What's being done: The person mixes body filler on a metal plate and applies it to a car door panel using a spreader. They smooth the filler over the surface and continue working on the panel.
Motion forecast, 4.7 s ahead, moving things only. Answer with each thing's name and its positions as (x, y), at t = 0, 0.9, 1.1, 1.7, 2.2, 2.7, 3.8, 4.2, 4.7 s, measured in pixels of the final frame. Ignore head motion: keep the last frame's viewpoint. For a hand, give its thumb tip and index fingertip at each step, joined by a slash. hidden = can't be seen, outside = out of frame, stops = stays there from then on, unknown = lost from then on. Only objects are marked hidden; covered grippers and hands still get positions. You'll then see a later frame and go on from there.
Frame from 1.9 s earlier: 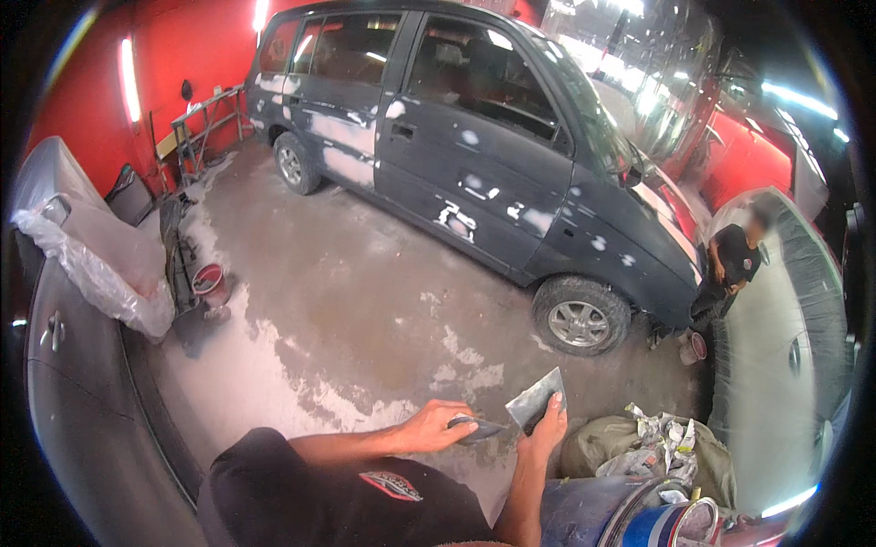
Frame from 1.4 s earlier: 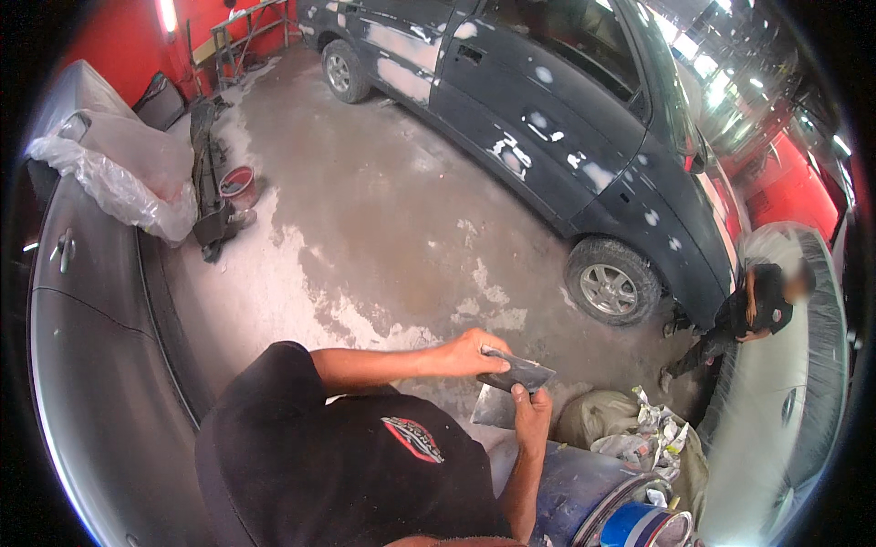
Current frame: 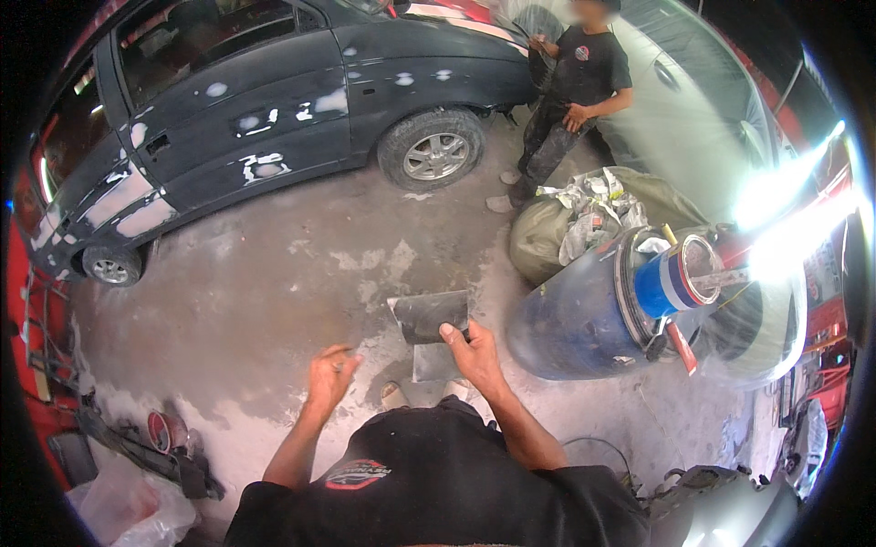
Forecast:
metal mixing plate: (430, 316) (507, 330) (523, 335) (546, 326) (538, 327) (585, 305) (665, 273) stops
metal spreader blade: (435, 358) (509, 355) (514, 358) (530, 367) (529, 366) (582, 345) (650, 307) stops
long flat stirring stick: (721, 278) (721, 278) (721, 278) (725, 272) (713, 276) (714, 285) (731, 284) (744, 276) (684, 291)
left hand: (359, 371)/(355, 357) (498, 341)/(496, 319) (514, 341)/(514, 315) (533, 325)/(530, 312) (527, 326)/(522, 308) (574, 296)/(570, 286) (660, 260)/(654, 250) (669, 257)/(663, 249) (662, 251)/(659, 246)
right hand: (445, 327)/(441, 325) (560, 349)/(563, 348) (612, 370)/(614, 368) (717, 273)/(718, 243) (697, 275)/(704, 273) (721, 282)/(726, 279) (767, 307)/(769, 318) (778, 305)/(779, 319) (728, 326)/(731, 310)

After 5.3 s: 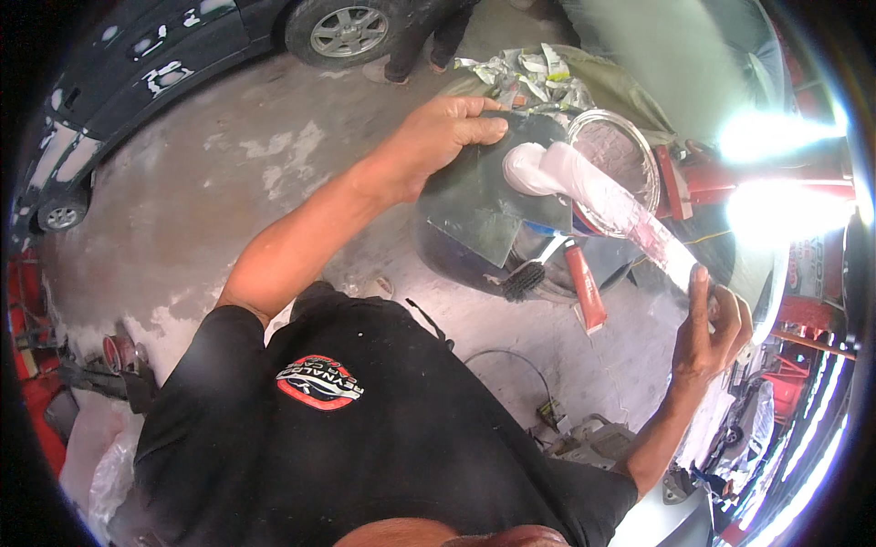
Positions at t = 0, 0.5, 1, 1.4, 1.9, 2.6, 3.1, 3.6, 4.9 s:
metal mixing plate: (523, 167) (559, 183) (452, 190) (304, 201) (357, 218) (238, 270) (164, 355) (160, 356) (159, 367)
metal spreader blade: (472, 222) (516, 231) (409, 247) (289, 252) (339, 277) (251, 322) (186, 387) (184, 387) (178, 403)
long flat stirring stick: (627, 219) (682, 235) (647, 142) (624, 159) hidden hidden hidden hidden hidden
red hardener tube: (584, 287) (584, 287) (584, 287) (584, 287) (597, 291) (509, 262) (261, 277) (225, 301) (221, 350)
left hand: (504, 129)/(516, 124) (542, 145)/(551, 135) (422, 159)/(437, 146) (279, 192)/(288, 177) (321, 211)/(328, 195) (213, 278)/(219, 262) (153, 367)/(154, 355) (149, 366)/(151, 353) (144, 369)/(145, 354)
right hand: (703, 302)/(697, 272) (707, 328)/(726, 298) (706, 196)/(684, 152) (550, 329)/(550, 322) (615, 309)/(616, 303) (506, 272)/(503, 223) (264, 333)/(255, 282) (231, 335)/(225, 320) (204, 344)/(200, 334)

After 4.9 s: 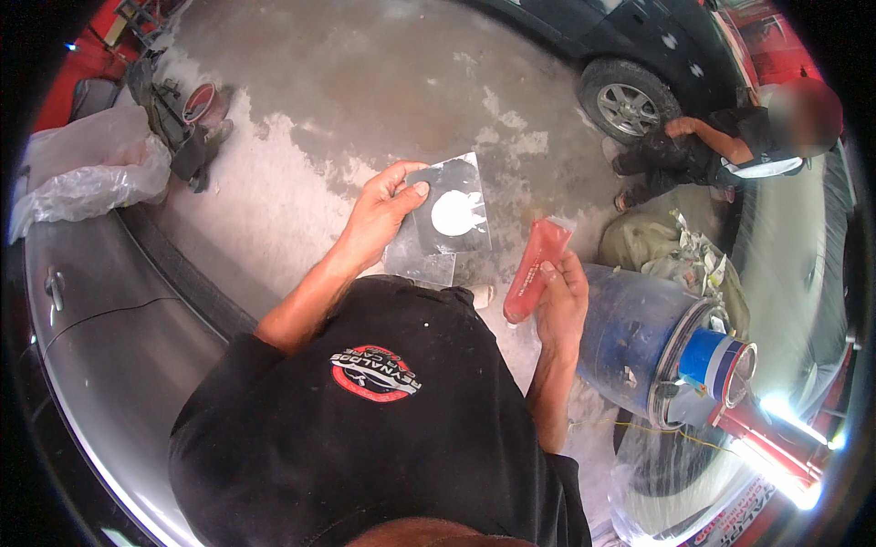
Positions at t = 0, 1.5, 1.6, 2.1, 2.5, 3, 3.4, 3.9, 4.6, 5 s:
metal mixing plate: (450, 206) (467, 232) (468, 232) (466, 235) (465, 240) (470, 238) (474, 235) (479, 235) (482, 240) (478, 233)
metal spreader blade: (420, 256) (417, 273) (416, 272) (412, 274) (410, 282) (418, 279) (421, 277) (422, 277) (421, 277) (414, 273)
red hardener tube: (537, 269) (530, 260) (530, 260) (534, 258) (530, 253) (548, 265) (550, 261) (547, 252) (550, 248) (545, 242)
left hand: (427, 186)/(434, 173) (448, 208)/(459, 196) (448, 208)/(459, 196) (450, 207)/(464, 194) (450, 208)/(464, 195) (452, 208)/(464, 197) (456, 206)/(469, 197) (461, 206)/(474, 194) (467, 212)/(479, 199) (468, 208)/(482, 195)
right hand: (553, 258)/(544, 243) (525, 240)/(522, 238) (524, 238)/(520, 235) (525, 236)/(524, 234) (526, 234)/(525, 244) (556, 221)/(543, 233) (548, 233)/(546, 237) (539, 242)/(549, 244) (542, 239)/(555, 249) (540, 235)/(548, 235)

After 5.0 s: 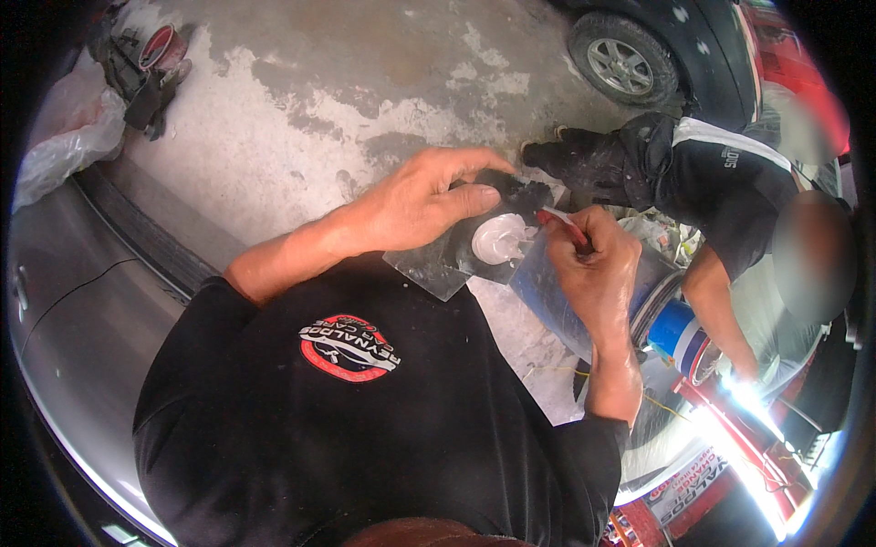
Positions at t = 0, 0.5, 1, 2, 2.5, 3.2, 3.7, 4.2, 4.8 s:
metal mixing plate: (502, 227) (498, 218) (492, 211) (505, 224) (507, 225) (502, 222) (499, 215) (500, 215) (506, 221)
metal spreader blade: (428, 267) (430, 257) (428, 253) (436, 266) (436, 267) (433, 261) (428, 247) stops
red hardener tube: (567, 239) (584, 254) (571, 255) (581, 252) (581, 253) (577, 247) (569, 227) (590, 267) (575, 262)
left hand: (496, 200)/(508, 182) (482, 183)/(495, 167) (474, 177)/(486, 163) (490, 191)/(497, 174) (494, 195)/(501, 177) (490, 193)/(500, 178) (489, 190)/(501, 173) (488, 180)/(503, 168) (500, 188)/(507, 176)
right hand: (561, 230)/(571, 233) (596, 214)/(580, 221) (580, 208)/(570, 219) (569, 223)/(573, 224) (572, 228)/(573, 221) (567, 216)/(580, 228) (564, 219)/(571, 217) (583, 239)/(584, 235) (570, 227)/(579, 240)

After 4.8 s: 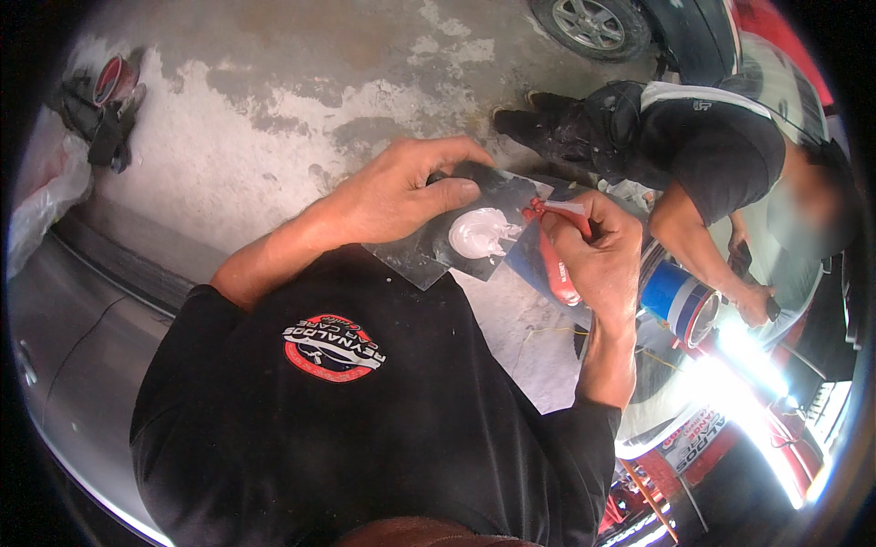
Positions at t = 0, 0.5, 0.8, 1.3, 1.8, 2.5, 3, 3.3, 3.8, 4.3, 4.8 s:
metal mixing plate: (486, 223) (467, 204) (393, 133) (466, 124) (410, 90) (403, 69) (351, 43) outside hidden hidden hidden
metal spreader blade: (411, 254) (392, 233) (345, 178) (415, 172) (396, 153) (428, 104) outside outside hidden hidden hidden
red hardener tube: (561, 250) (564, 258) (516, 296) (614, 367) (621, 356) hidden hidden hidden hidden hidden hidden
left hand: (476, 191)/(482, 173) (445, 167)/(461, 149) (368, 100)/(382, 82) (449, 96)/(456, 84) (390, 90)/(396, 79) (378, 86)/(365, 73) (314, 53)/(322, 39) outside unknown
right hand: (553, 218)/(564, 231) (555, 239)/(560, 239) (520, 282)/(521, 282) (623, 388)/(623, 384) (565, 340)/(569, 344) (432, 115)/(428, 108) outside outside unknown

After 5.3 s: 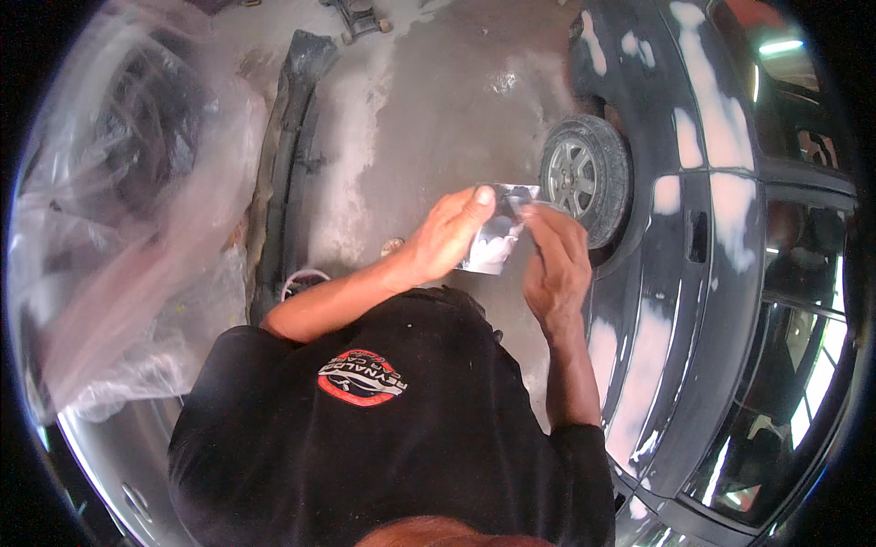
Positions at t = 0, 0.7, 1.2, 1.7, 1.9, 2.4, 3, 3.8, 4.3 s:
metal mixing plate: (497, 227) (478, 3) outside outside outside outside outside outside outside
metal spreader blade: (528, 215) outside outside outside outside outside outside outside (686, 4)
left hand: (483, 184)/(511, 195) outside outside outside outside outside outside outside outside/(684, 2)
right hand: (538, 251)/(527, 217) (517, 12)/outside outside outside outside outside outside outside (680, 2)/(684, 0)

